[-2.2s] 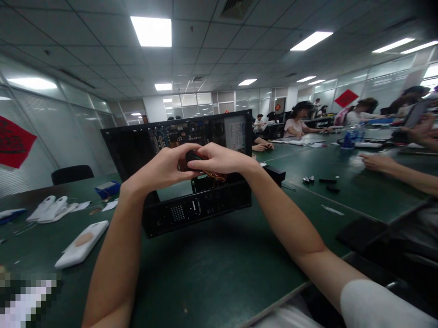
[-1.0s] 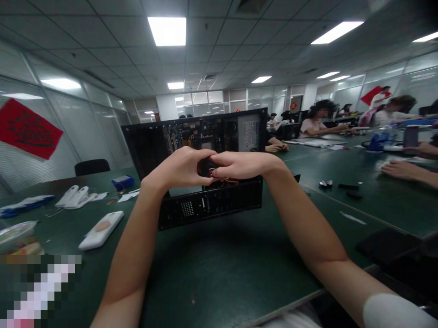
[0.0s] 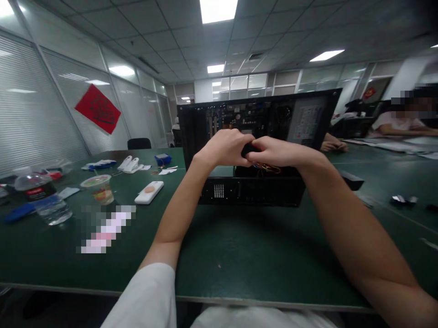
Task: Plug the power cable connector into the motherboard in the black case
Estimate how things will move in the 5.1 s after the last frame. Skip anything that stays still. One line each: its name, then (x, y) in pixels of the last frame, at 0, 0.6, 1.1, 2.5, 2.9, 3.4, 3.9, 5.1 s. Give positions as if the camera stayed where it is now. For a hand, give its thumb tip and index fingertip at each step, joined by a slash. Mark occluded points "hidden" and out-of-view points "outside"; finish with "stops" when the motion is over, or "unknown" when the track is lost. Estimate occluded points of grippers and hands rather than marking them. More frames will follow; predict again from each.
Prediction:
power cable connector with colored wires: (250, 150) (256, 143) (257, 134) (241, 155) stops
left hand: (248, 160)/(249, 147) (261, 161)/(273, 131) (257, 148)/(263, 121) (237, 160)/(238, 159) (239, 160)/(239, 159) (236, 159)/(237, 160) stops
right hand: (245, 161)/(250, 160) (256, 153)/(262, 156) (254, 146)/(258, 149) (247, 161)/(246, 161) (247, 162)/(245, 162) (246, 163)/(243, 162) stops

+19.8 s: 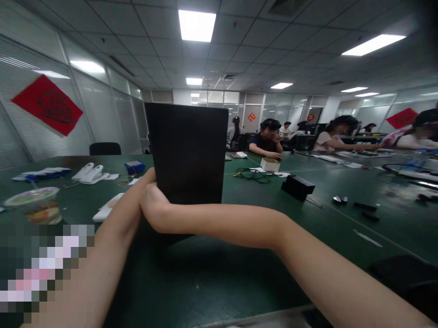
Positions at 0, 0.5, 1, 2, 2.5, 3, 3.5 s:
black computer case: (186, 169) (204, 163) (204, 163) (201, 157) (208, 161) (217, 154) (217, 156)
right hand: (152, 210)/(151, 212) (194, 197)/(199, 198) (208, 205)/(216, 198) (209, 193)/(212, 188) (224, 191)/(226, 184) (239, 179)/(239, 177) (240, 182)/(240, 178)

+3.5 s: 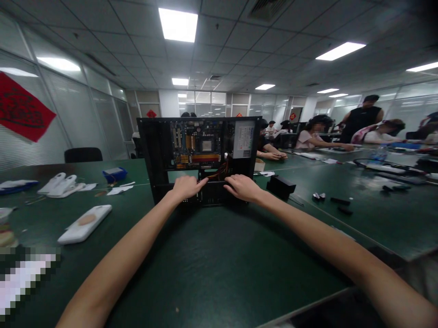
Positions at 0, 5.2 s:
black computer case: (201, 161) (207, 171)
left hand: (208, 179)/(195, 189) (200, 191)/(197, 189)

